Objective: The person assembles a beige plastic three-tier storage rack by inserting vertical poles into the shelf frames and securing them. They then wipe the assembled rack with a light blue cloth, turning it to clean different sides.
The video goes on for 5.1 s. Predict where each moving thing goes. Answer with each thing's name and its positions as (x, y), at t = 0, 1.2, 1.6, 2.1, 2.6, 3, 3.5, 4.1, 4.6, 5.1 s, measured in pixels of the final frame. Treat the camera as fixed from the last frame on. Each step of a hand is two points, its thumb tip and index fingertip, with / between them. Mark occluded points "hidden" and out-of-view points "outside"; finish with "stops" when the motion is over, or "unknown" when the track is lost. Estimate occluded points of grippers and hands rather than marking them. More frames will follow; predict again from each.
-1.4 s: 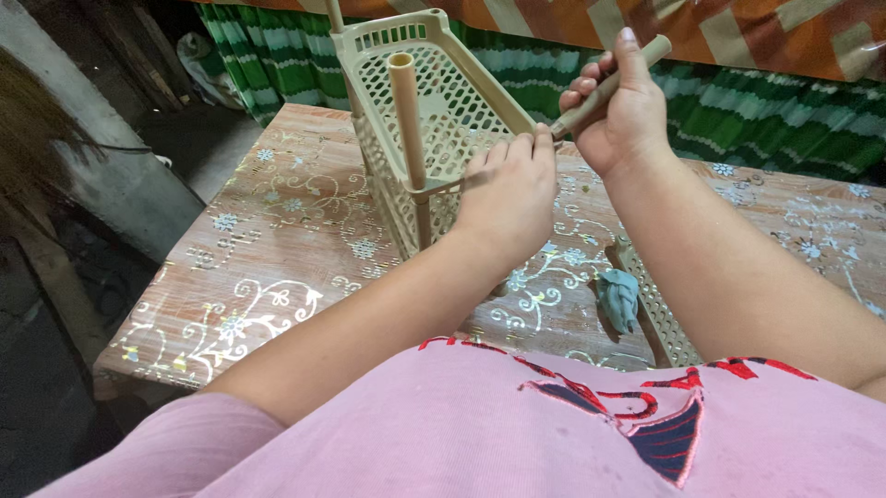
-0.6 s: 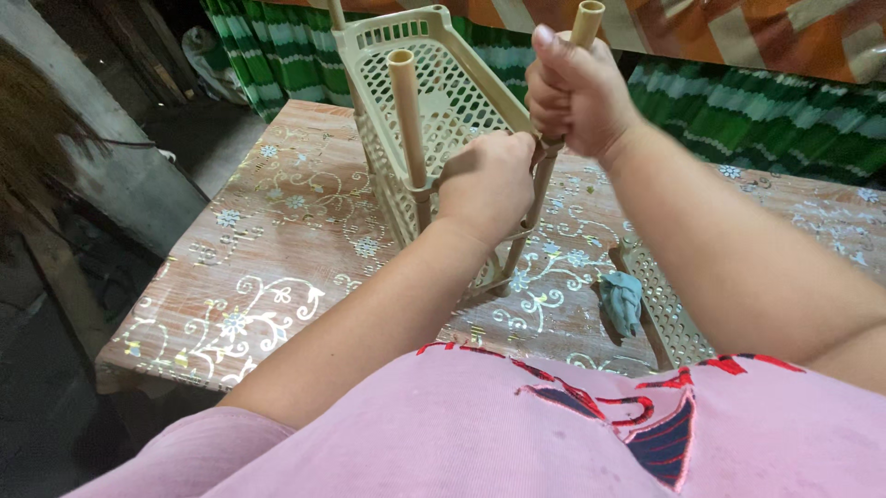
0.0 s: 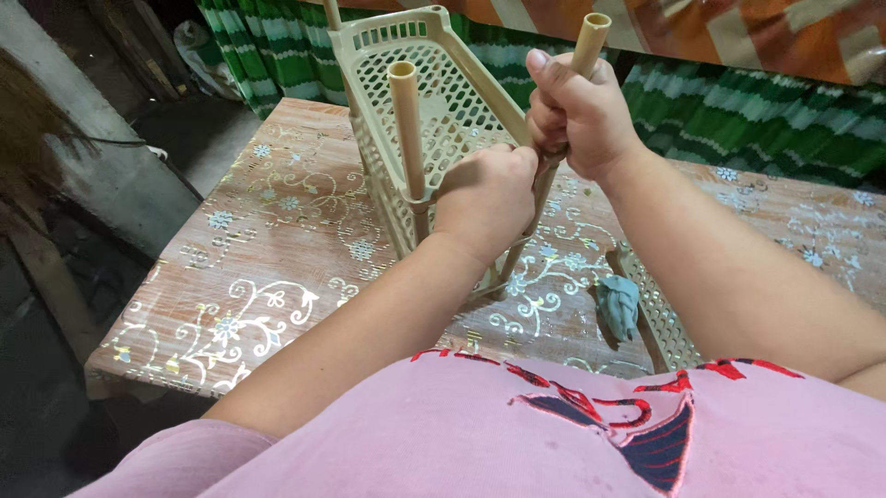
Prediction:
beige plastic tiered rack: (435, 149) (424, 179) (430, 197) (409, 191) (406, 190) stops
beige plastic pole: (572, 86) (497, 128) (302, 130) (209, 113) (209, 108) (194, 107) (201, 113) (206, 114) stops
beige plastic pole: hidden hidden hidden hidden (703, 315) (699, 305) (646, 103) (617, 96) (587, 79) (590, 91)
left hand: (523, 176)/(521, 176) (480, 226)/(460, 202) (335, 178)/(325, 172) (467, 183)/(467, 155) (545, 179)/(541, 142) (533, 171)/(527, 157) (549, 167)/(533, 161) (552, 166)/(534, 162) (553, 164)/(532, 161) (550, 170)/(539, 160)
right hand: (539, 53)/(566, 100) (617, 68)/(623, 62) (557, 89)/(566, 81) (620, 136)/(610, 119) (625, 290)/(649, 283) (635, 273)/(656, 273) (669, 111)/(673, 87) (625, 85)/(633, 69) (569, 68)/(570, 22) (571, 33)/(593, 74)

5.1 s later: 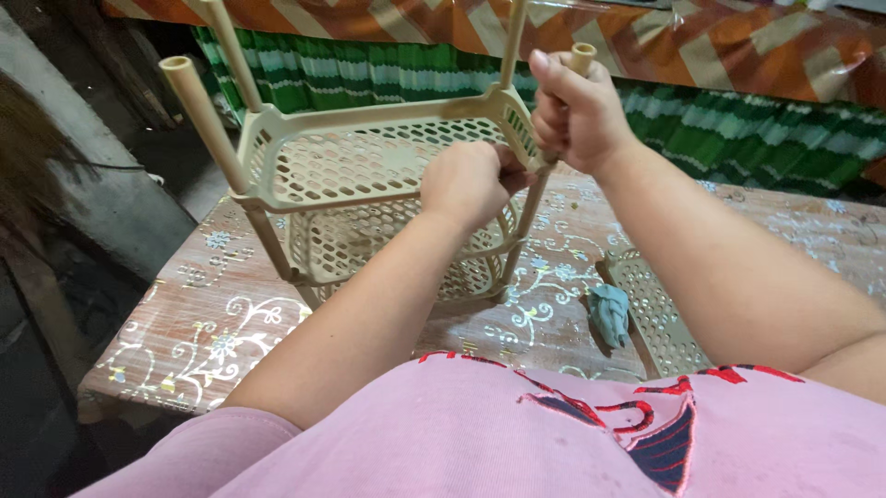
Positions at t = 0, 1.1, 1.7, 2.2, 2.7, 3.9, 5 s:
beige plastic tiered rack: (390, 201) (388, 201) (389, 197) (387, 200) (391, 197) (387, 202) (405, 241)
beige plastic pole: (209, 129) (209, 132) (216, 129) (211, 130) (212, 125) (204, 129) (262, 134)
beige plastic pole: (563, 105) (560, 106) (563, 101) (560, 104) (558, 99) (557, 101) (577, 135)
beige perforated shelf tray: (656, 318) (656, 318) (656, 318) (656, 318) (656, 318) (750, 117) (231, 128)
left hand: (531, 180)/(521, 171) (530, 176)/(513, 174) (534, 175)/(520, 167) (533, 176)/(517, 172) (532, 172)/(514, 167) (526, 176)/(516, 171) (187, 81)/(226, 81)
right hand: (542, 54)/(565, 90) (551, 70)/(546, 96) (548, 70)/(552, 90) (537, 75)/(552, 112) (570, 164)/(598, 139) (727, 216)/(746, 216) (591, 52)/(568, 44)

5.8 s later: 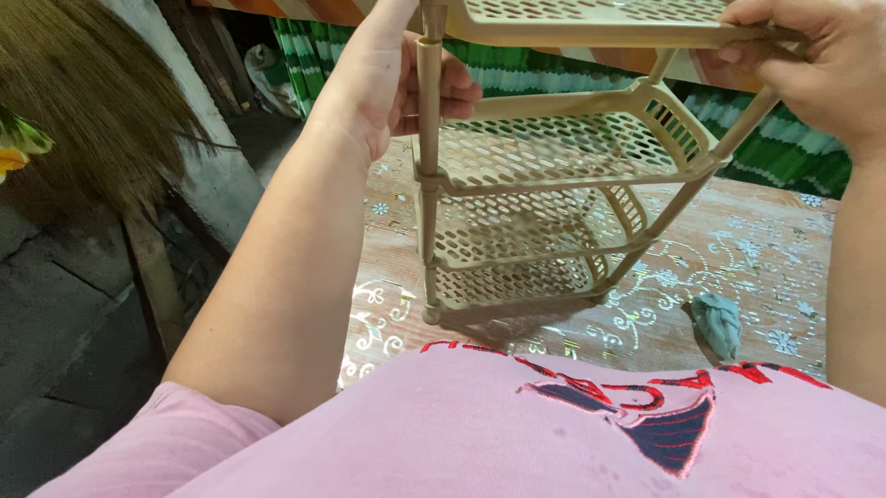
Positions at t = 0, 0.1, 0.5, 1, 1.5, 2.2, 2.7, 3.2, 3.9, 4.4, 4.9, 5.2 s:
beige plastic tiered rack: (533, 208) (534, 210) (545, 212) (545, 213) (547, 210) (541, 210) (538, 209) (540, 207) (546, 208) (536, 201) (529, 187) (528, 183)
beige plastic pole: (428, 108) (430, 110) (433, 117) (429, 119) (430, 113) (424, 115) (422, 114) (421, 117) (428, 120) (403, 110) (386, 106) (384, 107)
beige plastic pole: (748, 120) (751, 120) (767, 124) (761, 122) (764, 119) (757, 120) (754, 120) (754, 126) (748, 129) (735, 107) (720, 109) (718, 112)
beige perforated shelf tray: (602, 17) (606, 13) (616, 2) (613, 10) (609, 1) (597, 1) outside (598, 8) (614, 17) (611, 3) (588, 6) (591, 8)
left hand: outside/(459, 81) outside/(460, 77) outside/(462, 78) outside/(460, 59) outside/(454, 75) outside/(449, 48) outside/(449, 50) outside/(454, 46) outside/(450, 41) outside (725, 38)/(760, 1) (719, 55)/(774, 16)
right hand: (755, 48)/(728, 31) (750, 47)/(726, 32) (733, 70)/(739, 30) (726, 71)/(732, 31) (726, 68)/(731, 30) (717, 62)/(732, 28) (720, 59)/(739, 31) (716, 71)/(726, 46) (750, 63)/outside (767, 56)/(783, 35) (730, 78)/(757, 36) (726, 85)/(803, 27)

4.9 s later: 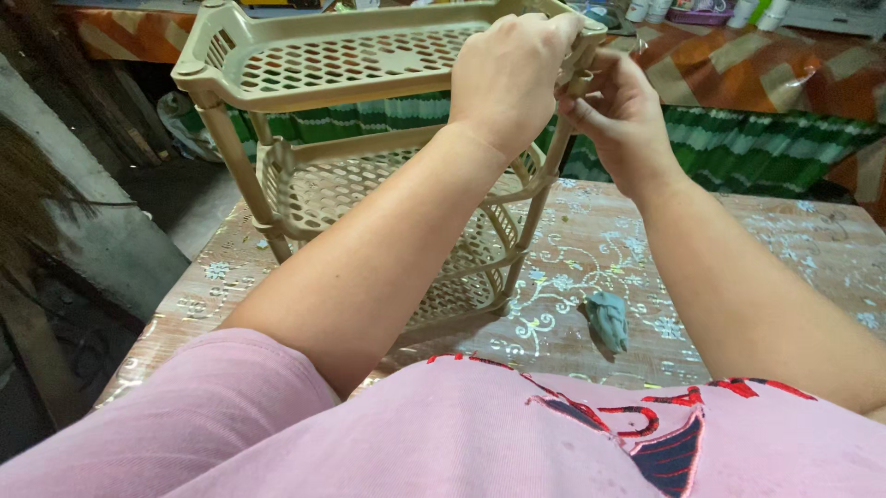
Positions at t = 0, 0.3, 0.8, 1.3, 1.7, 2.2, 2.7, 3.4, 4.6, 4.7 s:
beige plastic tiered rack: (408, 221) (403, 218) (407, 216) (402, 216) (419, 224) (396, 220) (401, 226) (461, 213) (438, 216) (439, 216)
beige plastic pole: (238, 163) (231, 166) (235, 167) (232, 167) (232, 167) (232, 168) (274, 179) (564, 122) hidden hidden
beige perforated shelf tray: (388, 58) (384, 63) (390, 63) (389, 59) (402, 61) (390, 64) (415, 63) (471, 43) (433, 44) (434, 45)
left hand: (548, 67)/(566, 32) (543, 83)/(576, 46) (548, 88)/(580, 50) (554, 87)/(576, 63) (237, 29)/(196, 4) (133, 51)/(250, 97) (227, 59)/(268, 103) (543, 134)/(532, 116) (508, 139)/(524, 132) (510, 141)/(522, 135)
right hand: (564, 100)/(580, 61) (562, 107)/(611, 50) (543, 88)/(594, 46) (553, 71)/(599, 51) (555, 93)/(599, 50) (497, 156)/(512, 134) (430, 132)/(425, 113) (565, 22)/(528, 35) (493, 47)/(484, 53) (489, 52)/(488, 70)

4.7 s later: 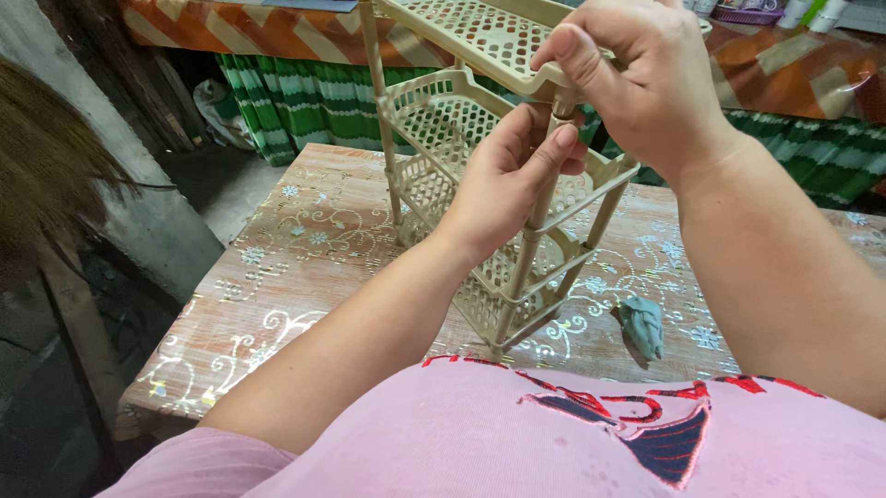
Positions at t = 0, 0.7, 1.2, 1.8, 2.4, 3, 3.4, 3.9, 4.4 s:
beige plastic tiered rack: (491, 201) (490, 199) (493, 200) (495, 189) (474, 189) (467, 192) (461, 194) (455, 195) (446, 190)
beige plastic pole: hidden hidden hidden hidden (626, 110) (569, 87) (564, 86) (557, 85) (539, 85)
beige plastic pole: hidden hidden hidden hidden (394, 71) (335, 95) hidden hidden hidden
beige perforated shelf tray: (505, 30) (514, 37) (513, 40) (512, 31) (486, 41) (475, 37) (482, 36) (505, 36) (490, 38)
left hand: (568, 129)/(577, 125) (535, 19)/(602, 88) (517, 64)/(557, 94) (419, 63)/(376, 63) (307, 45)/(319, 52) (302, 83)/(323, 100) (321, 88)/(320, 73) (335, 88)/(317, 56) (324, 77)/(277, 23)
right hand: (561, 39)/(554, 58) (559, 116)/(551, 60) (529, 115)/(531, 88) (558, 105)/(568, 81) (619, 114)/(640, 80) (627, 77)/(645, 50) (513, 73)/(496, 40) (337, 54)/(333, 29) (358, 85)/(311, 31)

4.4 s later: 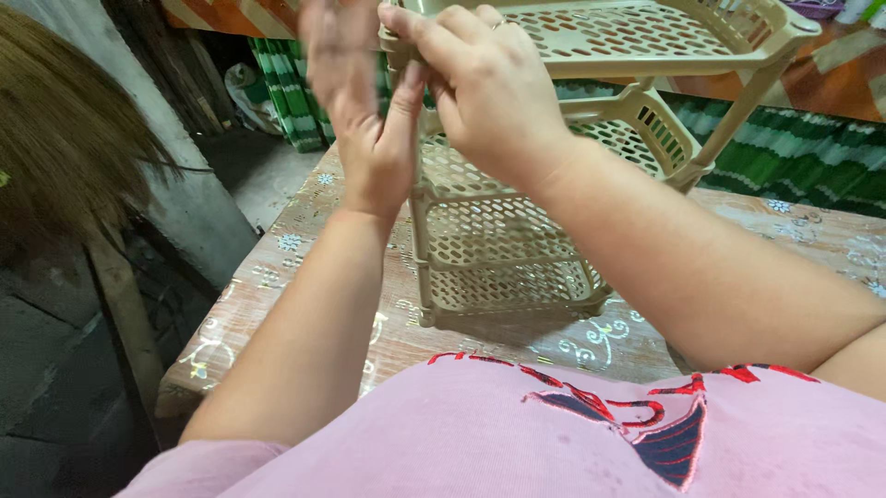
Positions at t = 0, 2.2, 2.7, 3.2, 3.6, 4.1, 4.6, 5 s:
beige plastic tiered rack: (526, 191) (538, 186) (533, 193) (538, 187) (537, 188) (548, 195) (542, 183) (533, 194)
beige perforated shelf tray: (595, 30) (572, 36) (566, 46) (576, 44) (576, 41) (585, 44) (585, 33) (570, 48)
left hand: (411, 68)/(373, 11) outside outside/(432, 6) outside outside outside/(388, 22) (372, 10)/(440, 58) (390, 31)/(424, 82)

